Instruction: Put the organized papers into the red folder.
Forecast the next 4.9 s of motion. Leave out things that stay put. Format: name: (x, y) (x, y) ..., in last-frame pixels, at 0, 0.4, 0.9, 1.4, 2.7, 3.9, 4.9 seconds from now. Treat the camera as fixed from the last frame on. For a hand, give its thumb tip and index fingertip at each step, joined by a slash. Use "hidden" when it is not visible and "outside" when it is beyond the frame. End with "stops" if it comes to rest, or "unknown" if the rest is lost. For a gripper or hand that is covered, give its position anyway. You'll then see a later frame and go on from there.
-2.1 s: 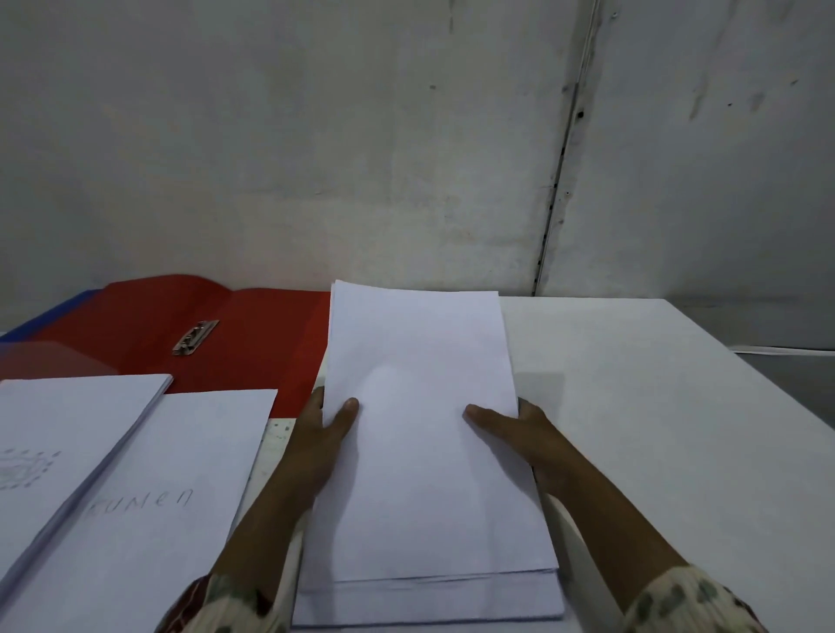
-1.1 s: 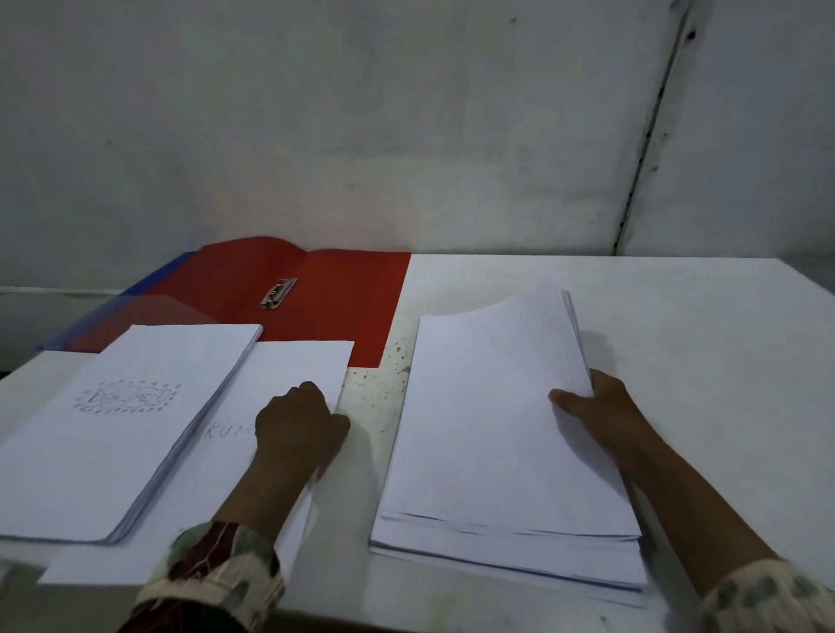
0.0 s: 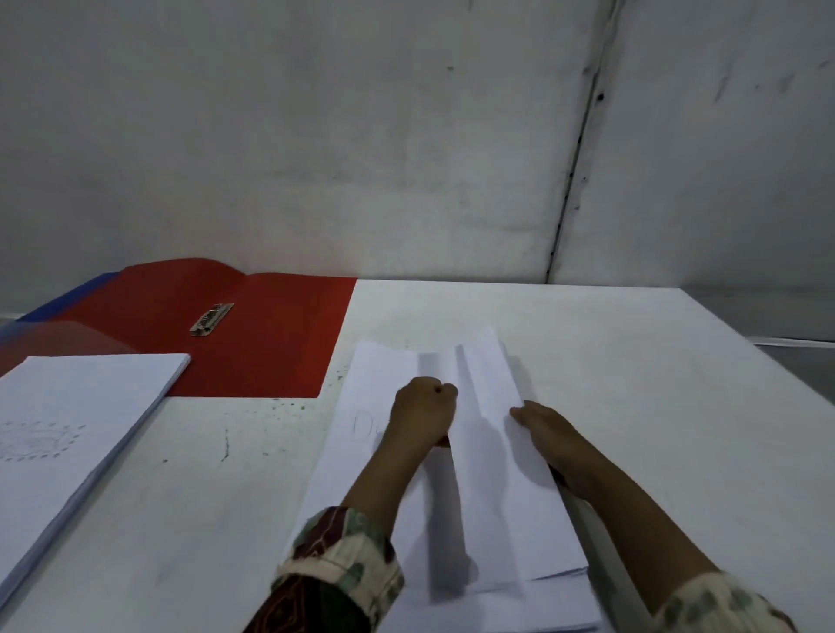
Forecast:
stack of plain white papers: (502, 476) (472, 504) (463, 486) (475, 388) (516, 330) (513, 325) (634, 424)
sheet with handwritten Dokumen title: (398, 470) (459, 457) (458, 459) (474, 374) (526, 324) (517, 322) (636, 424)
left hand: (444, 390)/(434, 405) (471, 379)/(480, 408) (362, 389)/(344, 377) (386, 367)/(388, 354) (411, 295)/(412, 263) (403, 349)/(407, 312) (554, 417)/(544, 393)
right hand: (511, 406)/(503, 407) (503, 397)/(498, 408) (500, 421)/(493, 418) (532, 350)/(536, 332) (606, 287)/(633, 245) (599, 354)/(579, 334) (698, 424)/(703, 414)

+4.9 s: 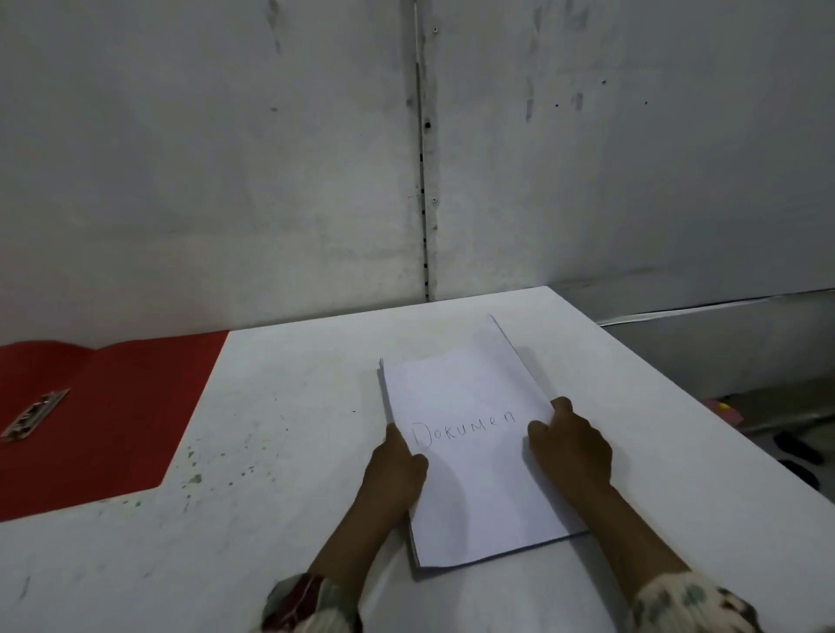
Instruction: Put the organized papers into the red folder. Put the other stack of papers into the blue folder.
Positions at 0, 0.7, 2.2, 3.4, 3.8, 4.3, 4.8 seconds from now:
stack of plain white papers: (476, 444) (466, 459) (490, 443) stops
sheet with handwritten Dokumen title: (476, 444) (466, 459) (490, 443) stops
red clip folder: (72, 418) (72, 418) (72, 418) (11, 434) (37, 425) (115, 413) (196, 414)
left hand: (414, 449)/(408, 423) (416, 447)/(399, 433) (100, 475)/(93, 486) (79, 482)/(78, 470) (72, 479)/(70, 466) (105, 484)/(99, 488) (185, 487)/(183, 462)
right hand: (546, 424)/(553, 411) (489, 427)/(486, 421) (116, 425)/(201, 395) (103, 417)/(177, 420) (171, 403)/(188, 412) (257, 401)/(270, 409) (345, 413)/(366, 394)

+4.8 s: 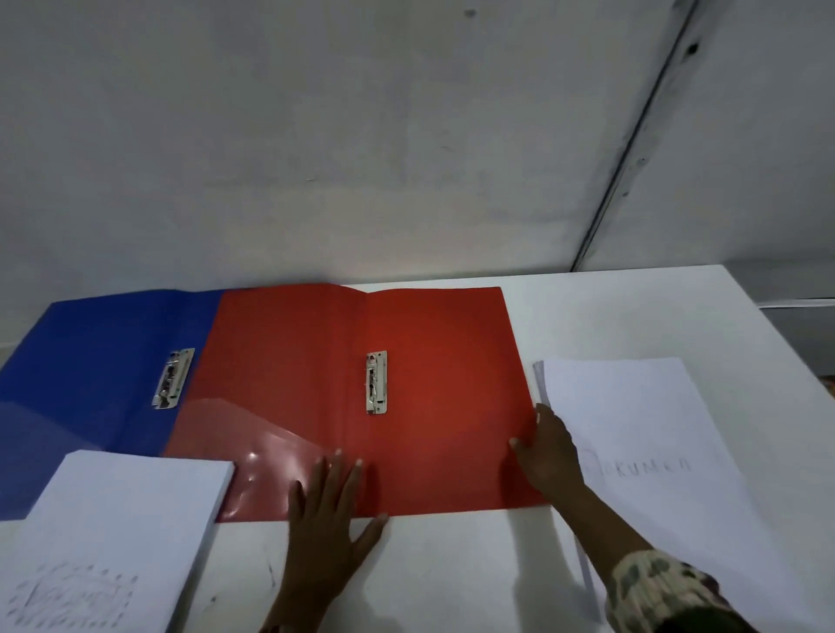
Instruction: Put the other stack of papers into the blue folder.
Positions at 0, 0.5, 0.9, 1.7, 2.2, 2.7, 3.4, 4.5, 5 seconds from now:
stack of plain white papers: (646, 476) (646, 476) (632, 476) (659, 466) (586, 422) (511, 426) (497, 425) (493, 419) (464, 394)
sheet with handwritten Dokumen title: (646, 476) (646, 476) (632, 476) (659, 466) (586, 422) (511, 426) (497, 425) (493, 419) (464, 394)
left hand: (381, 503)/(360, 457) (457, 470)/(439, 475) (537, 532)/(532, 492) (540, 450)/(518, 445) (372, 394)/(368, 408) (376, 408)/(366, 416) (378, 401)/(369, 418) (378, 326)/(383, 331) (375, 326)/(379, 328)
right hand: (515, 436)/(530, 411) (588, 418)/(593, 407) (669, 451)/(734, 444) (733, 445)/(728, 434) (642, 387)/(639, 374) (556, 389)/(553, 380) (541, 386)/(541, 380) (537, 379)/(535, 375) (506, 356)/(506, 353)

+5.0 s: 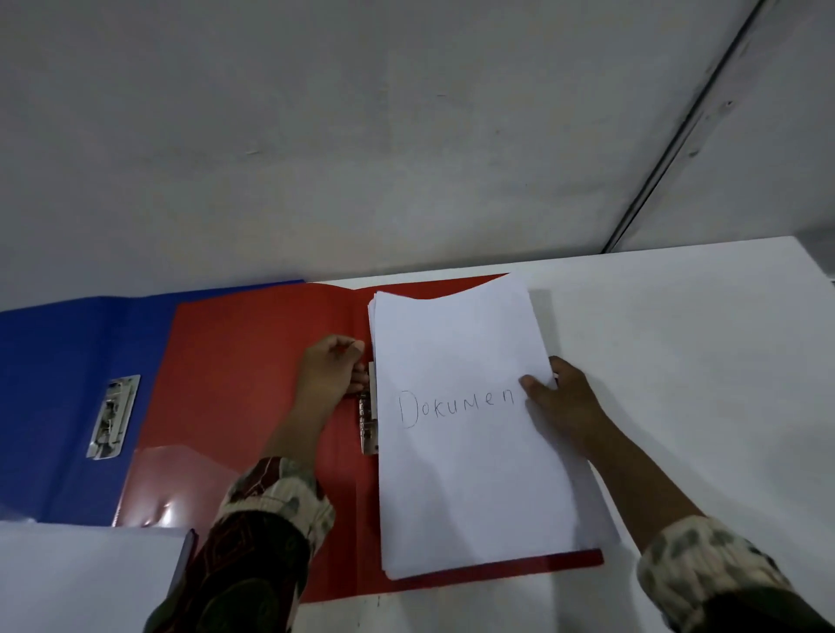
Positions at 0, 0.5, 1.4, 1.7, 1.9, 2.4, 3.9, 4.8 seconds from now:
stack of plain white papers: (472, 418) (473, 418) (459, 412) (457, 413) (455, 412) (455, 412) (455, 412) (559, 443)
sheet with handwritten Dokumen title: (472, 418) (473, 418) (459, 412) (457, 413) (455, 412) (455, 412) (455, 412) (559, 443)
red clip folder: (350, 428) (350, 428) (350, 428) (350, 428) (350, 428) (350, 428) (350, 428) (432, 444)
left hand: (359, 341)/(363, 345) (357, 340)/(359, 345) (359, 356)/(367, 363) (352, 358)/(367, 379) (348, 385)/(361, 395) (364, 424)/(338, 434) (354, 524)/(322, 482) (322, 544)/(224, 538)
right hand: (525, 374)/(523, 367) (526, 371)/(532, 364) (497, 359)/(534, 339) (483, 376)/(541, 333) (467, 394)/(503, 344) (439, 430)/(457, 386) (508, 465)/(576, 432) (647, 479)/(675, 467)

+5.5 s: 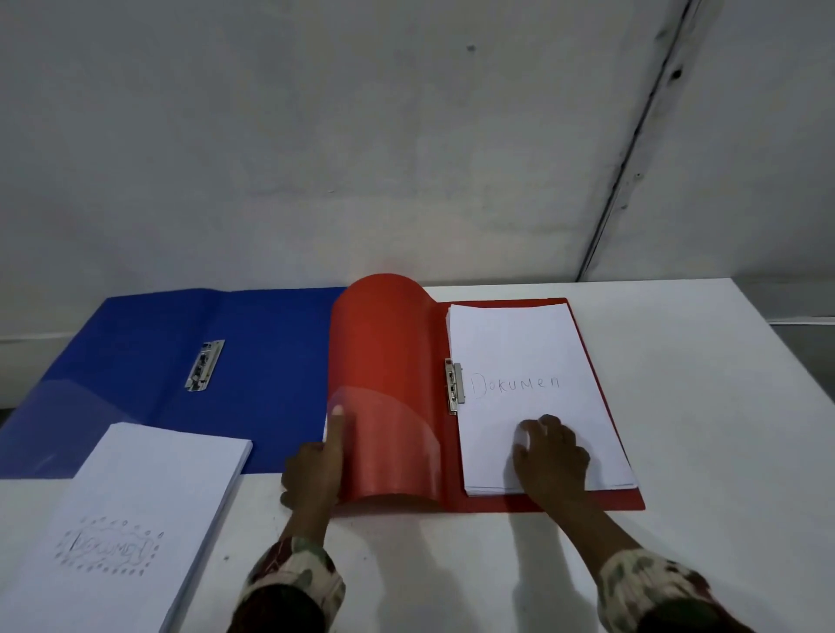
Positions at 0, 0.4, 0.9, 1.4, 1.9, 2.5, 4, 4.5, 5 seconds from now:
red clip folder: (433, 395) (440, 393) (510, 387) (544, 391) (542, 397) (665, 367) (623, 352) stops
paper stack with decorated DOKUMEN title: (111, 546) (111, 546) (111, 546) (111, 546) (111, 546) (111, 546) (111, 546) (137, 563) (173, 552)
left hand: (333, 402)/(339, 462) (375, 381)/(391, 416) (495, 361)/(480, 327) (546, 416)/(529, 406) (511, 420)/(468, 369) (623, 391)/(575, 347) (201, 480)/(202, 475) (102, 516)/(14, 522) (110, 527)/(83, 524)
right hand: (518, 439)/(525, 418) (516, 447)/(522, 426) (559, 356)/(542, 369) (609, 399)/(612, 381) (590, 409)/(616, 402) (662, 389)/(678, 381) (298, 509)/(305, 469) (175, 545)/(213, 525) (202, 557)/(234, 511)

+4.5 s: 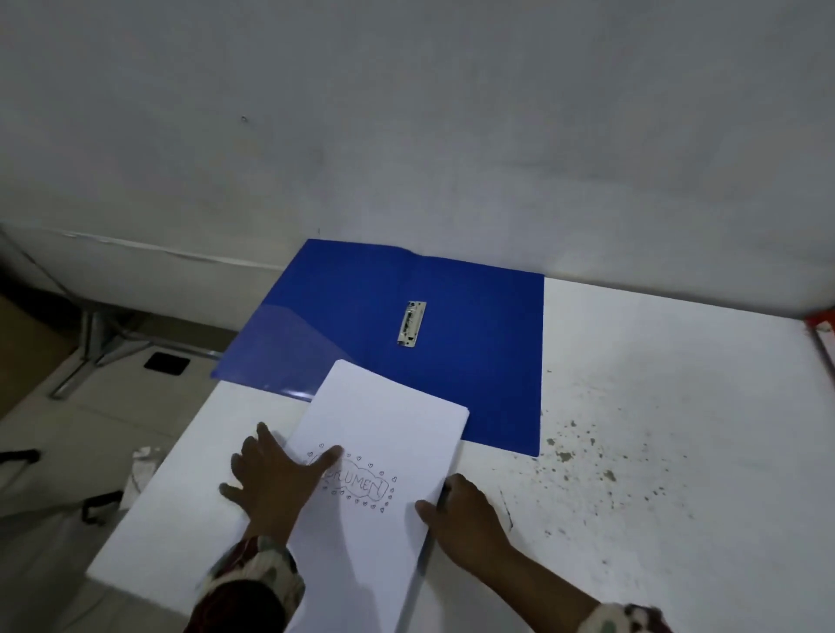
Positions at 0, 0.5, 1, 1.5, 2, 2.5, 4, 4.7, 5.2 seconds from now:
blue clip folder: (389, 333) (389, 333) (389, 333) (389, 333) (371, 345) (399, 368) (454, 428) (464, 409) (464, 409)
paper stack with decorated DOKUMEN title: (355, 496) (376, 494) (448, 482) (514, 455) (527, 418) (532, 410) (578, 457) (564, 442) (552, 436)
left hand: (338, 444)/(262, 428) (343, 456)/(312, 446) (407, 441)/(406, 422) (462, 411)/(468, 409) (397, 330)/(393, 348) (428, 355)/(430, 360) (487, 342)/(500, 347) (494, 345)/(498, 349) (496, 345)/(499, 348)
right hand: (416, 493)/(435, 482) (436, 511)/(455, 475) (501, 484)/(550, 451) (581, 452)/(579, 431) (584, 409)/(585, 394) (586, 402)/(589, 388) (636, 443)/(635, 430) (623, 418)/(620, 404) (609, 412)/(609, 406)

